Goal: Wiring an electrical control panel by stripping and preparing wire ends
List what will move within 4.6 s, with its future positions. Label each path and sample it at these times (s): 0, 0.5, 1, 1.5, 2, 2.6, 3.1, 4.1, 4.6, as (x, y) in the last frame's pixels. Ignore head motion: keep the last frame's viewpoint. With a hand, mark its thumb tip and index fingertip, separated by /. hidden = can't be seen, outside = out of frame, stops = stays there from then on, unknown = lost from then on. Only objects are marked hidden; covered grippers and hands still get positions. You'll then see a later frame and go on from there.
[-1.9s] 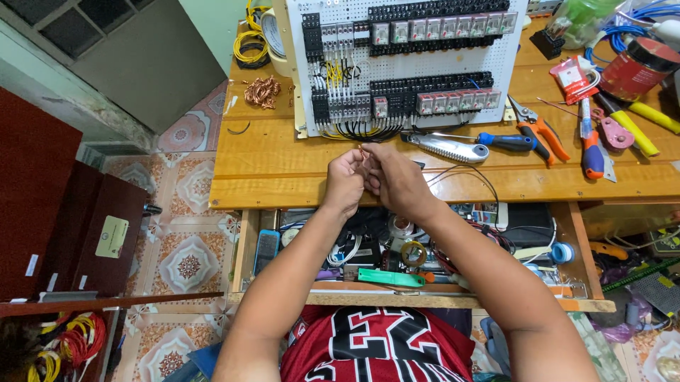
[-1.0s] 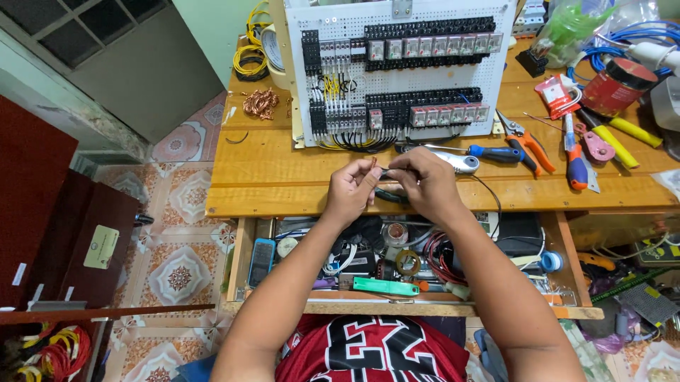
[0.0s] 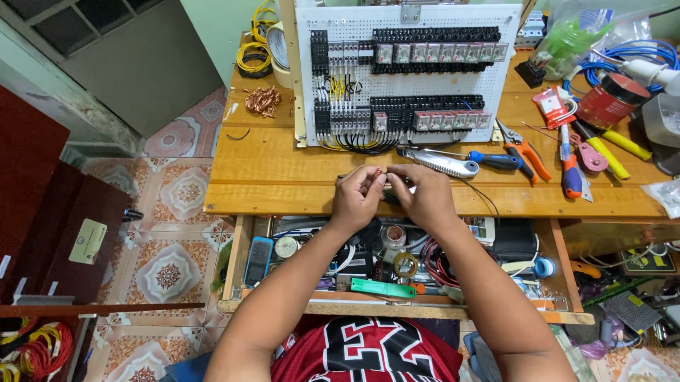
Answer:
green and black handled pliers: (391, 191) (391, 191) (391, 191) (391, 191) (391, 191) (391, 191) (391, 191) (376, 192) (385, 180)
thin black wire with bare copper end: (384, 173) (388, 178) (387, 174) (389, 178) (389, 176) (384, 187) (385, 186) (355, 153) (336, 144)
left hand: (380, 174)/(384, 172) (384, 183)/(388, 177) (382, 176)/(387, 172) (384, 182)/(388, 178) (386, 180)/(388, 176) (383, 188)/(386, 182) (384, 188)/(385, 184) (358, 157)/(360, 153) (337, 145)/(339, 146)
right hand: (392, 176)/(388, 170) (391, 184)/(390, 178) (392, 173)/(389, 172) (395, 181)/(388, 175) (395, 174)/(387, 170) (393, 189)/(389, 183) (385, 191)/(390, 184) (375, 218)/(384, 187) (394, 200)/(397, 194)

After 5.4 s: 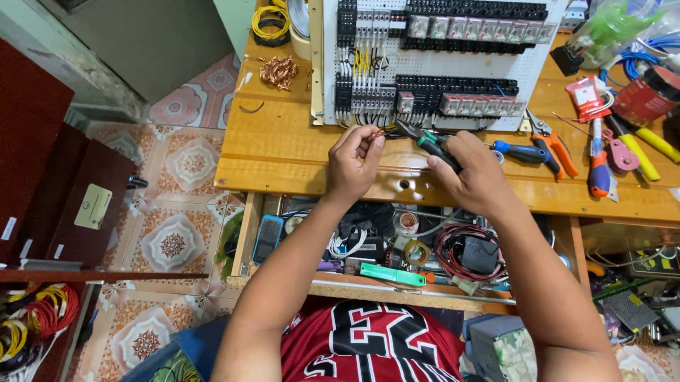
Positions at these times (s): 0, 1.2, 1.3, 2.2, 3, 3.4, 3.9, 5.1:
green and black handled pliers: (427, 142) (411, 160) (409, 160) (411, 160) (412, 164) (433, 140) (415, 147) (285, 125)
thin black wire with bare copper end: (378, 134) (379, 142) (380, 141) (371, 135) (371, 143) (364, 139) (358, 139) (379, 135)
left hand: (379, 137)/(380, 133) (403, 155)/(375, 150) (401, 153)/(373, 152) (375, 134)/(378, 137) (407, 155)/(369, 159) (394, 142)/(357, 157) (374, 139)/(371, 134) (373, 134)/(371, 133)
right hand: (432, 161)/(446, 158) (418, 176)/(427, 182) (415, 177)/(425, 182) (416, 174)/(426, 181) (413, 177)/(422, 184) (433, 154)/(434, 168) (419, 163)/(422, 174) (293, 130)/(296, 124)

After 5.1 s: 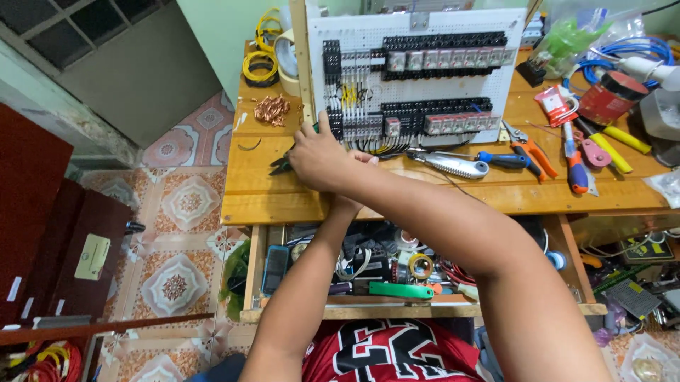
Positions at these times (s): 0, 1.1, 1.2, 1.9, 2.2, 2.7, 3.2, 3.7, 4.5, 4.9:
green and black handled pliers: (291, 157) (400, 193) (401, 190) (412, 188) stops
thin black wire with bare copper end: (376, 157) (350, 154) (351, 155) (406, 185) (409, 184) (426, 193) (407, 188) (411, 193) (393, 174) (365, 199)
left hand: (371, 156)/(369, 156) (362, 151)/(360, 152) (363, 151)/(362, 152) (408, 189)/(404, 188) (403, 185)/(403, 182) (420, 201)/(425, 196) (402, 191)/(411, 190) (406, 194)/(413, 191) (394, 184)/(398, 175) (364, 208)/(364, 198)
right hand: (297, 161)/(299, 155) (406, 208)/(415, 199) (406, 204)/(413, 195) (418, 186)/(422, 165) (429, 184)/(429, 177) (441, 181)/(440, 181) (419, 180)/(419, 170) (412, 197)/(410, 188) (402, 175)/(401, 176) (369, 195)/(376, 196)

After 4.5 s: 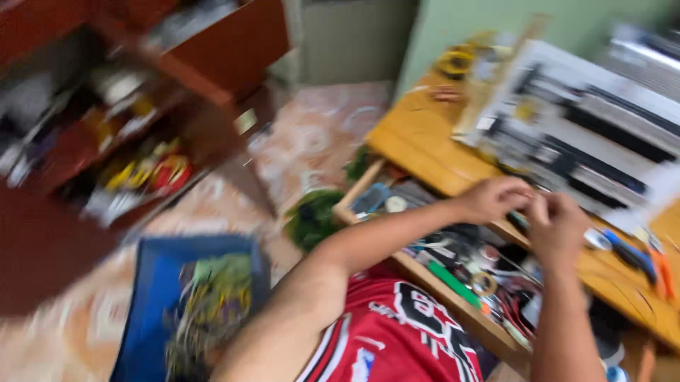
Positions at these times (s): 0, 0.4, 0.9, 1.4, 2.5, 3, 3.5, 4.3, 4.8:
green and black handled pliers: (517, 220) (517, 220) (517, 220) (517, 220) (517, 220) (517, 220) (517, 220) (552, 207) (650, 226)
thin black wire with bare copper end: (531, 194) (488, 200) (533, 226) (531, 220) (558, 269) (558, 255) (552, 180) (502, 153) (509, 165)
left hand: (528, 200)/(535, 198) (484, 204)/(489, 198) (517, 229)/(530, 232) (524, 221)/(523, 225) (562, 277)/(559, 277) (556, 262)/(561, 260) (534, 175)/(534, 180) (502, 150)/(507, 150) (505, 163)/(505, 164)
right hand: (538, 200)/(535, 202) (494, 200)/(495, 207) (522, 221)/(529, 225) (533, 224)/(527, 225) (546, 271)/(550, 281) (555, 259)/(551, 275) (585, 216)/(588, 227) (565, 216)/(560, 202) (652, 224)/(654, 235)

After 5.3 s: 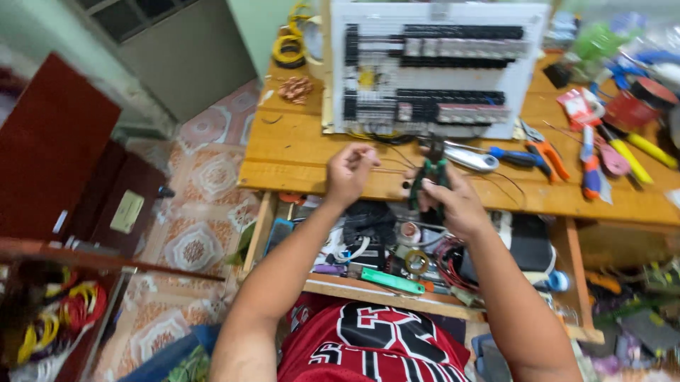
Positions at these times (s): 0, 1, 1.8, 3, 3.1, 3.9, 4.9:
green and black handled pliers: (432, 170) (410, 172) (403, 180) (407, 167) (401, 169) (380, 169) (390, 168)
thin black wire with bare copper end: (376, 153) (387, 162) (382, 170) (319, 137) (299, 149) hidden (235, 313)
left hand: (371, 153)/(373, 149) (387, 166)/(390, 160) (398, 178)/(380, 174) (328, 134)/(334, 147) (310, 140)/(314, 152) unknown
right hand: (422, 179)/(418, 165) (409, 185)/(410, 152) (402, 192)/(403, 164) (408, 181)/(404, 156) (401, 184)/(397, 159) (363, 181)/(365, 156) (241, 313)/(256, 314)

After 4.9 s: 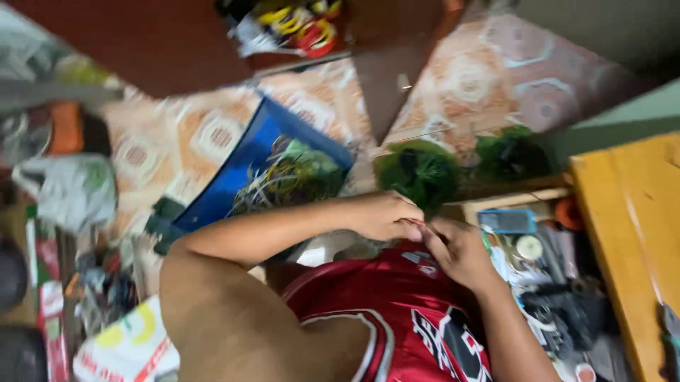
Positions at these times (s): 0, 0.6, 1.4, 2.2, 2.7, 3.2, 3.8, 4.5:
thin black wire with bare copper end: (419, 223) (398, 225) hidden (627, 137) outside outside outside outside
left hand: (422, 237)/(412, 227) (402, 236)/(385, 231) (356, 213)/(360, 213) (670, 145)/(663, 154) outside outside outside outside
right hand: (424, 231)/(428, 243) (412, 225)/(408, 237) (387, 247)/(380, 241) outside outside outside outside outside

